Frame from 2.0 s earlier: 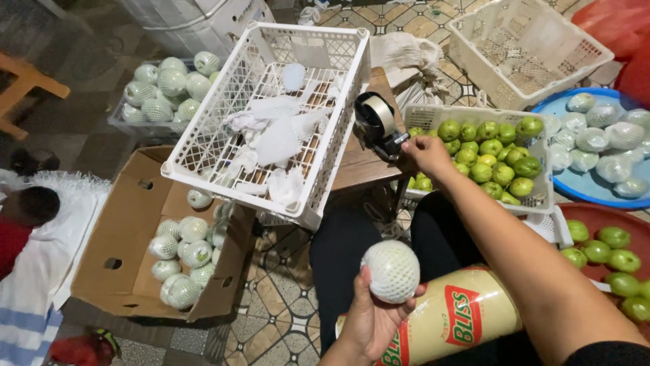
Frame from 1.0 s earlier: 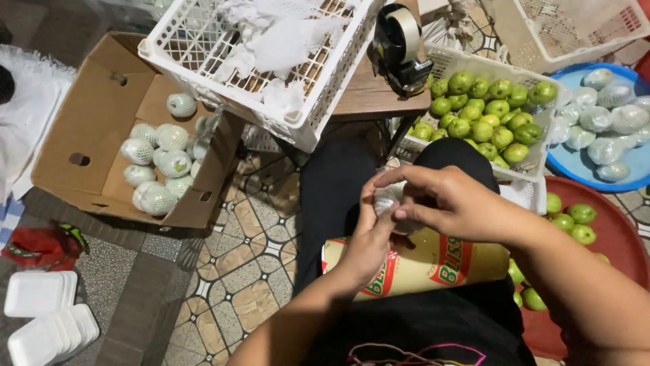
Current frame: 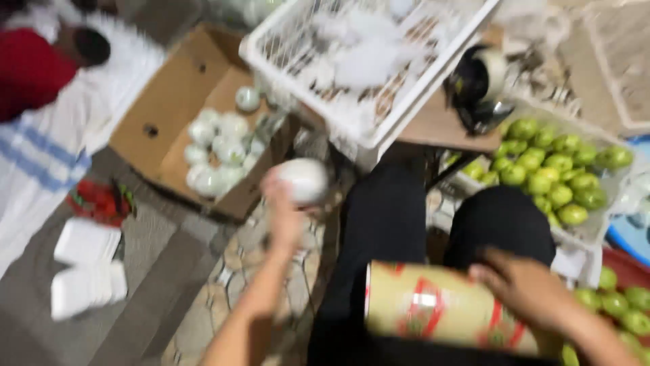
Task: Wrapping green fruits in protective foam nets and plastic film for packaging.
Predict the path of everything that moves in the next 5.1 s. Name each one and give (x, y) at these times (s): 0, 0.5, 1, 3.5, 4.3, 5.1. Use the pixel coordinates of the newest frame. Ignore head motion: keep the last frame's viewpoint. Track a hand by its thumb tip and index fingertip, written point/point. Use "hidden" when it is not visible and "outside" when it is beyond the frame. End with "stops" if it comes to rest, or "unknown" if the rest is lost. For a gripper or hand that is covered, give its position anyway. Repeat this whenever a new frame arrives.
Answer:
large green guava: hidden hidden hidden (562, 121) (583, 215) (605, 283)
white foam net sleeve: hidden hidden (360, 58) (495, 186) (568, 270) (602, 286)
yellow Bliss plastic film roll: (457, 308) (446, 310) (434, 297) hidden (481, 308) (481, 308)
left hand: (284, 187)/(277, 173) (290, 51)/(280, 38) (343, 57)/(336, 52) (486, 183)/(489, 186) (613, 232)/(605, 227) (604, 224)/(589, 219)
right hand: (474, 276)/(479, 255) (467, 278)/(481, 288) (468, 263)/(478, 267) (575, 121)/(571, 118) (588, 232)/(565, 200) outside/(576, 222)

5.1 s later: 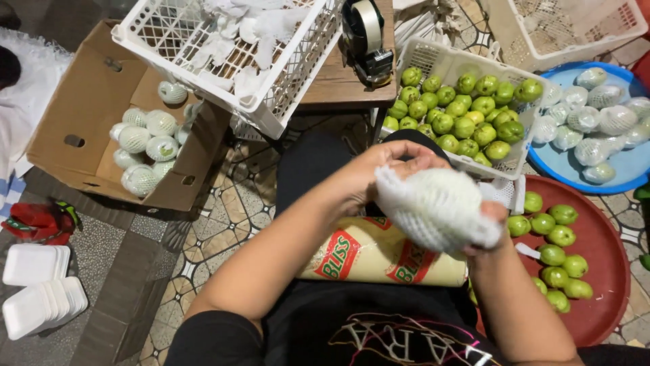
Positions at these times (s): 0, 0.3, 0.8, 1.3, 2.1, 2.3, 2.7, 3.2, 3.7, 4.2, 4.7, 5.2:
large green guava: (439, 206) (445, 151) (423, 152) (413, 150) (493, 169) (482, 181) (475, 184) (476, 187) (429, 273) (411, 266) (406, 275) (420, 253)
white foam net sleeve: (437, 209) (444, 153) (422, 136) (412, 139) (493, 169) (482, 181) (475, 183) (476, 186) (424, 274) (406, 269) (400, 276) (416, 254)
yellow Bliss plastic film roll: (381, 251) (381, 251) (381, 251) (381, 251) (384, 255) (384, 254) (381, 257) (378, 259) (377, 257) (380, 255) (373, 259) (376, 265)
left hand: (433, 154)/(437, 152) (407, 163)/(410, 127) (441, 196)/(382, 108) (432, 181)/(380, 115) (397, 286)/(398, 224) (384, 273)/(371, 244) (368, 249)/(369, 255) (355, 266)/(366, 270) (369, 258)/(371, 247) (363, 249)/(369, 241) (363, 275)/(353, 274) (365, 286)/(361, 283)
right hand: (453, 207)/(412, 156) (503, 138)/(431, 136) (441, 174)/(450, 127) (447, 166)/(448, 160) (538, 183)/(486, 148) (515, 194)/(479, 162) (500, 199)/(469, 168) (498, 207)/(469, 175) (462, 309)/(400, 251) (444, 297)/(379, 245) (438, 317)/(379, 251) (458, 283)/(405, 217)

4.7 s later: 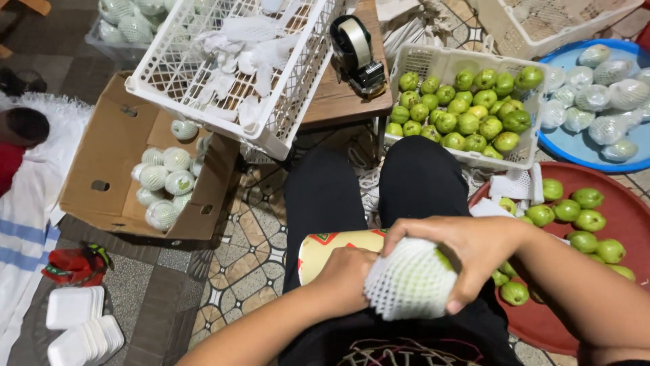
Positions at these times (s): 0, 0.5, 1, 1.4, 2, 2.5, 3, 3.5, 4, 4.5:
large green guava: (415, 278) (425, 254) (398, 259) (394, 269) (401, 244) (402, 238) (402, 236) (393, 266) (391, 257) (382, 270)
white foam net sleeve: (410, 280) (421, 255) (392, 257) (389, 269) (397, 242) (400, 237) (398, 236) (389, 265) (391, 258) (382, 271)
clear plastic film sheet: hidden hidden hidden hidden hidden hidden hidden (429, 330) (394, 245) (369, 265)
left hand: (379, 284)/(369, 284) (381, 295)/(377, 292) (413, 310)/(421, 315) (394, 309)/(411, 307) (400, 283)/(411, 283) (401, 279)/(411, 280) (404, 276)/(413, 279) outside (399, 210)/(404, 215) (393, 221)/(397, 226)
right hand: (452, 316)/(388, 257) (463, 279)/(407, 221) (413, 293)/(387, 245) (410, 287)/(373, 246) (444, 274)/(457, 279) (462, 295)/(466, 296) (403, 244)/(373, 207) (396, 299)/(370, 255) (409, 227)/(401, 231) (385, 326)/(357, 260)

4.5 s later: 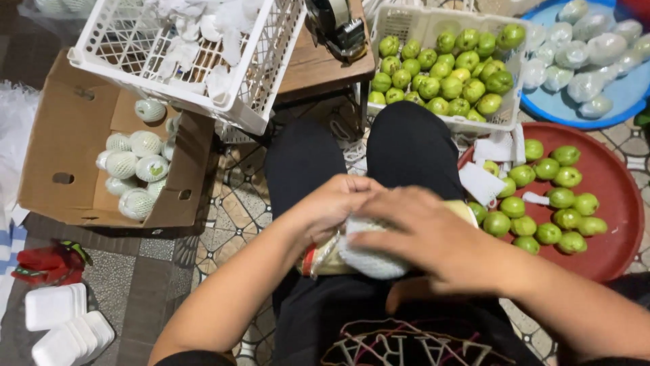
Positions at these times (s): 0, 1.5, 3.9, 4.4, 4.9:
large green guava: (378, 247) (372, 241) (384, 228) (367, 237) (363, 209)
white foam net sleeve: (378, 248) (372, 241) (384, 228) (367, 237) (363, 209)
yellow Bliss plastic film roll: (388, 240) (388, 240) (407, 239) (378, 253) (374, 237)
clear plastic film sheet: (364, 244) (387, 241) (398, 230) (384, 238) (376, 206)
left hand: (386, 195)/(389, 201) (382, 281)/(373, 206) (390, 272)/(392, 194) (374, 257)/(370, 207) (369, 225)/(370, 182)
right hand: (385, 305)/(352, 240) (492, 201)/(471, 173) (465, 245)/(462, 201) (445, 252)/(442, 196) (609, 233)/(608, 217)

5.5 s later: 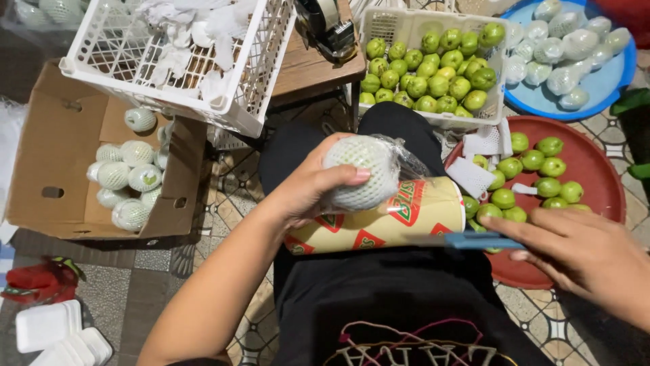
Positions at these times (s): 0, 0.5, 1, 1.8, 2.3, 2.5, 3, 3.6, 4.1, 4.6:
large green guava: (360, 173) (359, 177) (354, 182) (313, 148) (212, 46) (284, 76) (349, 150) (343, 159) (343, 164) (331, 160)
white foam net sleeve: (360, 173) (359, 177) (354, 182) (313, 148) (212, 46) (284, 76) (349, 150) (343, 161) (343, 165) (330, 161)
yellow Bliss plastic film roll: (374, 216) (374, 216) (374, 216) (374, 216) (368, 206) (369, 196) (378, 231) stops
blue-handled knife: (469, 241) (445, 203) (394, 207) (494, 212) hidden hidden hidden hidden hidden hidden
clear plastic film sheet: (374, 174) (373, 177) (366, 180) (329, 137) (234, 39) (300, 64) (358, 143) (345, 161) (354, 164) (345, 161)
left hand: (362, 176)/(364, 149) (366, 193)/(362, 147) (351, 203)/(356, 146) (271, 134)/(332, 122) (115, 21)/outside (216, 56)/(308, 35) (335, 187)/(326, 118) (374, 194)/(328, 120) (362, 197)/(342, 135) (352, 190)/(325, 131)
right hand: (515, 254)/(488, 214) (480, 226)/(478, 195) (420, 207)/(401, 194) (518, 209)/(517, 218) (436, 194)/(434, 180) (448, 181)/(453, 170) (390, 193)/(384, 128) (395, 192)/(400, 144) (387, 145)/(394, 148) (390, 158)/(374, 167)

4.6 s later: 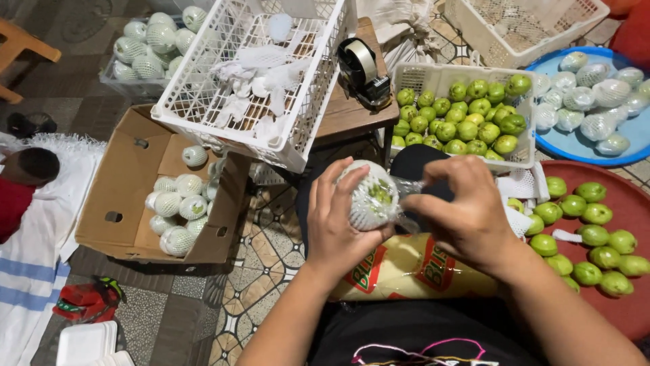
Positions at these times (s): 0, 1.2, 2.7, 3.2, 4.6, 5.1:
large green guava: (369, 196) (376, 221) (400, 222) (395, 205) (353, 193) (344, 192)
white foam net sleeve: (368, 197) (374, 223) (400, 222) (395, 205) (353, 193) (344, 192)
clear plastic film sheet: (381, 197) (378, 221) (394, 217) (388, 204) (353, 193) (344, 192)
left hand: (386, 224)/(365, 171) (402, 266)/(370, 180) (376, 203)/(372, 208) (368, 209)/(359, 207) (321, 192)/(357, 187) (311, 191)/(353, 180)
right hand: (422, 196)/(408, 203) (381, 222)/(389, 231) (398, 248)/(391, 210) (396, 237)/(392, 185) (387, 81)/(397, 87) (414, 107)/(416, 106)

